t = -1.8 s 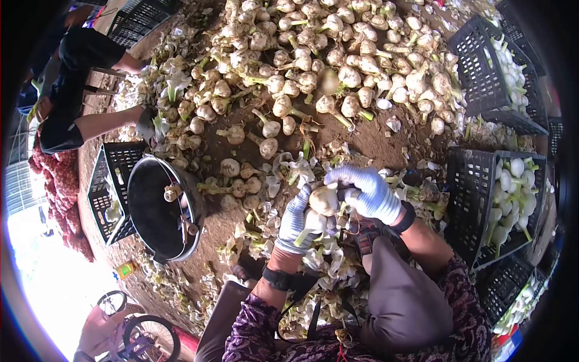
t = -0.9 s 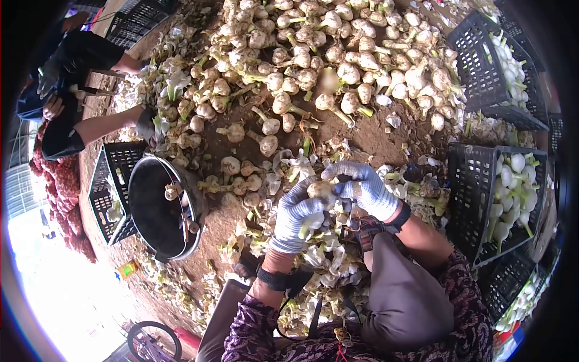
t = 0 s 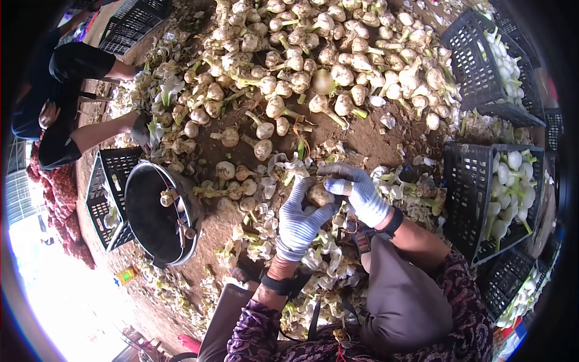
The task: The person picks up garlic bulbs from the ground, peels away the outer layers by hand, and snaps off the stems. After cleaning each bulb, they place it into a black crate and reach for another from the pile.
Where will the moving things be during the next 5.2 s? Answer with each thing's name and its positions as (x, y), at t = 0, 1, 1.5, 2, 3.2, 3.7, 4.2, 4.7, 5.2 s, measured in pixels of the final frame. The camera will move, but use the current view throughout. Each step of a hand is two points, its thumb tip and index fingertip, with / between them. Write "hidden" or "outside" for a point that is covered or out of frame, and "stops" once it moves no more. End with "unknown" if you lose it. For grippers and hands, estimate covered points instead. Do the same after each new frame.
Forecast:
large garlic bulb: (319, 195) (323, 196) (316, 191) (316, 188) (322, 194) (321, 199) (325, 230) (316, 213) (325, 219)
left hand: (333, 208)/(321, 184) (335, 206)/(317, 181) (324, 203)/(315, 182) (312, 201)/(309, 173) (309, 211)/(316, 183) (328, 210)/(322, 185) (301, 250)/(333, 203) (320, 234)/(312, 193) (326, 235)/(324, 205)
right hand: (330, 184)/(321, 172) (329, 178)/(321, 165) (337, 191)/(325, 174) (341, 184)/(334, 176) (342, 199)/(333, 181) (342, 197)/(342, 189) (389, 239)/(383, 227) (349, 193)/(342, 179) (335, 201)/(331, 192)

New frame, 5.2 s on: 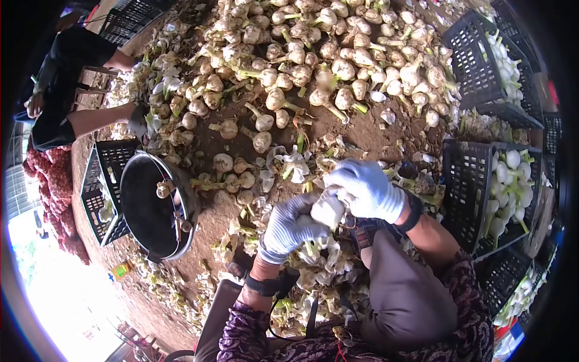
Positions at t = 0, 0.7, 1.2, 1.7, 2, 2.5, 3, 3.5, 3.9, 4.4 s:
peeled white garlic bulb with stem: hidden (310, 214) (299, 212) (289, 211) (334, 211) hidden hidden hidden hidden hidden
large garlic bulb: (327, 212) (343, 185) (349, 187) (365, 165) (345, 202) hidden hidden hidden hidden hidden
garlic bulb with pale green stem: (359, 89) (359, 89) (359, 89) (359, 89) (359, 89) (359, 89) (351, 110) (323, 163) (326, 171) (321, 164)
left hand: (328, 227)/(325, 198) (311, 194)/(317, 184) (339, 198)/(336, 182) (288, 190)/(300, 191) (305, 160)/(316, 157) (336, 264)/(333, 251) (321, 188)/(319, 176) (334, 174)/(314, 146) (336, 177)/(321, 152) (320, 169)/(318, 156)
right hand: (337, 193)/(332, 183) (361, 170)/(348, 168) (361, 168)/(355, 170) (381, 150)/(366, 153) (345, 195)/(336, 185) (498, 73)/(491, 63) (348, 106)/(350, 102) (338, 148)/(337, 152) (340, 159)/(340, 159) (340, 171)/(334, 157)

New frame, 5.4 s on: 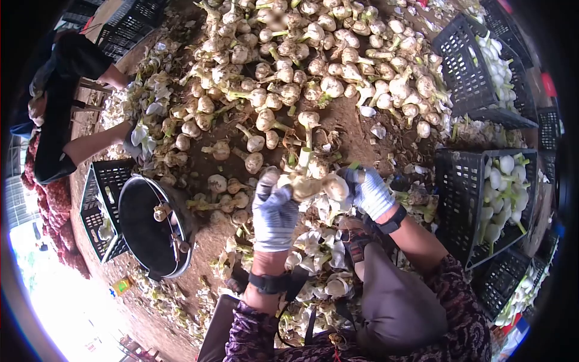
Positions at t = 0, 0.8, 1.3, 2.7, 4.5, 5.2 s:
garlic bulb with pale green stem: (335, 187) (292, 229) hidden (317, 221) hidden (337, 271)
round garlic bulb with short stem: hidden (397, 87) (333, 161) (341, 202) (339, 201) (363, 223)
left hand: (286, 194)/(276, 176) (292, 213)/(296, 211) (344, 188)/(313, 156) (328, 207)/(326, 188) (346, 222)/(329, 214) (346, 245)/(349, 237)
right hand: (347, 165)/(337, 168) (387, 96)/(395, 81) (351, 139)/(346, 139) (351, 187)/(346, 187) (355, 183)/(339, 182) (354, 221)/(349, 207)

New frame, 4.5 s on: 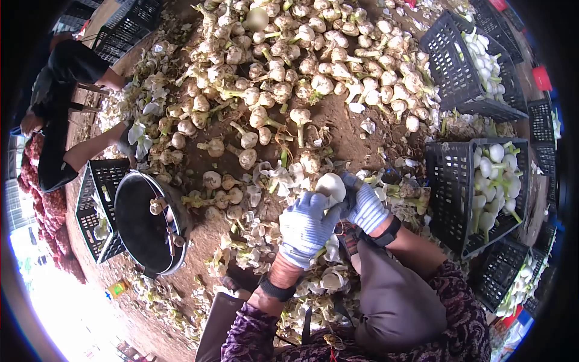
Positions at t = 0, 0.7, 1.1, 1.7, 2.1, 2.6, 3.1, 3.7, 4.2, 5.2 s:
garlic bulb with pale green stem: hidden (330, 253) (314, 310) (540, 221) hidden hidden hidden hidden hidden hidden
round garlic bulb with short stem: (330, 189) (354, 207) (414, 262) (529, 244) hidden hidden hidden hidden hidden hidden
garlic bulb with long stem: (299, 116) (299, 116) (299, 116) (299, 116) (299, 116) (295, 113) (297, 138) (288, 171) (299, 84) (297, 192)
left hand: (338, 209)/(321, 202) (339, 228)/(341, 221) (334, 285)/(336, 267) outside/(418, 350) (182, 303)/(194, 297) (214, 224)/(217, 213) unknown
right hand: (345, 171)/(330, 172) (345, 207)/(340, 194) (448, 244)/(436, 230) (537, 233)/(544, 221) (539, 111)/(539, 88) (297, 124)/(286, 112) (305, 130)/(299, 124) (300, 157)/(291, 166) (307, 115)/(297, 121) (304, 180)/(303, 183)

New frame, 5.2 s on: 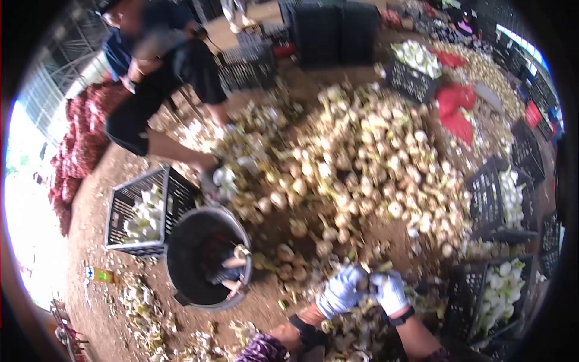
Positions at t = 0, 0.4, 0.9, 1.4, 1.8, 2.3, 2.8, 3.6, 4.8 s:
garlic bulb with long stem: (364, 283) (365, 282) (363, 284) (357, 273) (352, 269) (356, 283) (359, 283) (360, 275) (379, 267)
left hand: (364, 288)/(367, 277) (375, 293)/(364, 273) (361, 284)/(362, 277) (362, 276)/(362, 271) (346, 263)/(356, 261) (352, 274)/(363, 278) (352, 272)/(353, 265) (356, 274)/(356, 268) (321, 267)/(319, 266)
right hand: (375, 276)/(372, 278) (376, 274)/(374, 269) (376, 280)/(374, 272) (374, 276)/(371, 270) (372, 272)/(368, 260) (369, 272)/(366, 266) (369, 276)/(367, 271) (368, 282)/(365, 274) (392, 261)/(383, 260)

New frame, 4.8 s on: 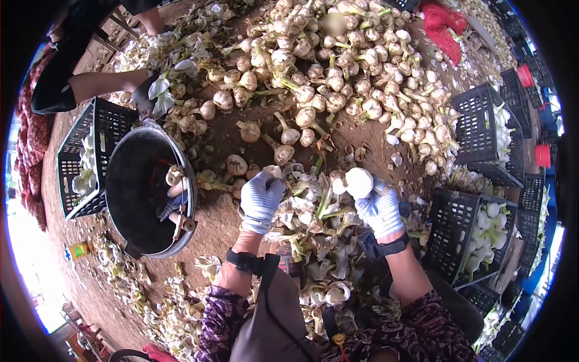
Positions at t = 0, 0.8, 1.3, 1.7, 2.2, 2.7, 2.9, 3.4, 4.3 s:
garlic bulb with long stem: (358, 183) (278, 218) (260, 216) (268, 226) (282, 227) (288, 229) (302, 228) stops
dirty garlic bulb with green stem: hidden (337, 179) (331, 189) (326, 196) (321, 203) (314, 204) (317, 198) (320, 203) (313, 196)
left hand: (281, 182)/(279, 180) (274, 195)/(289, 186) (252, 195)/(258, 186) (273, 204)/(278, 199) (299, 211)/(300, 196) (307, 214)/(304, 200) (325, 214)/(311, 185) (325, 218)/(321, 188) (320, 207)/(318, 189)
right hand: (374, 175)/(361, 172) (353, 173)/(348, 160) (314, 238)/(307, 223) (337, 225)/(343, 217) (337, 238)/(339, 236) (327, 199)/(321, 193) (336, 188)/(330, 187) (328, 190)/(322, 185) (333, 201)/(326, 199)

